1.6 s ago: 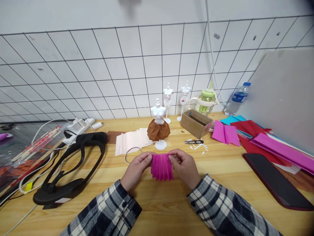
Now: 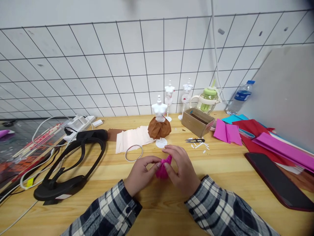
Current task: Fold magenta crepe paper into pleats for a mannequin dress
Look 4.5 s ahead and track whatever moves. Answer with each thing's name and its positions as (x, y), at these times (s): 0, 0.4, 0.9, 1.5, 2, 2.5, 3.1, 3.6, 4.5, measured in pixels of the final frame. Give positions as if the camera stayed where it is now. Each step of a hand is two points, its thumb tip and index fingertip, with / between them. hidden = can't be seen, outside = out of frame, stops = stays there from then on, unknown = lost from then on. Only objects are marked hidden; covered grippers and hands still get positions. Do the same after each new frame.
pleated magenta crepe paper: (163, 168) (162, 168) (164, 168) (163, 168) (160, 164) (160, 163) (166, 163) (165, 167) (159, 173)
left hand: (161, 164)/(163, 163) (158, 162)/(158, 156) (159, 165)/(161, 159) (161, 164)/(164, 162) (154, 156)/(156, 157) (152, 154)/(153, 155) (156, 167)/(164, 163) (158, 177)/(167, 167) (165, 181)/(165, 171)
right hand: (168, 163)/(163, 153) (167, 162)/(164, 161) (168, 163)/(166, 161) (167, 164)/(165, 163) (168, 163)/(164, 153) (171, 158)/(167, 153) (180, 159)/(171, 159) (168, 169)/(172, 168) (171, 171)/(170, 174)

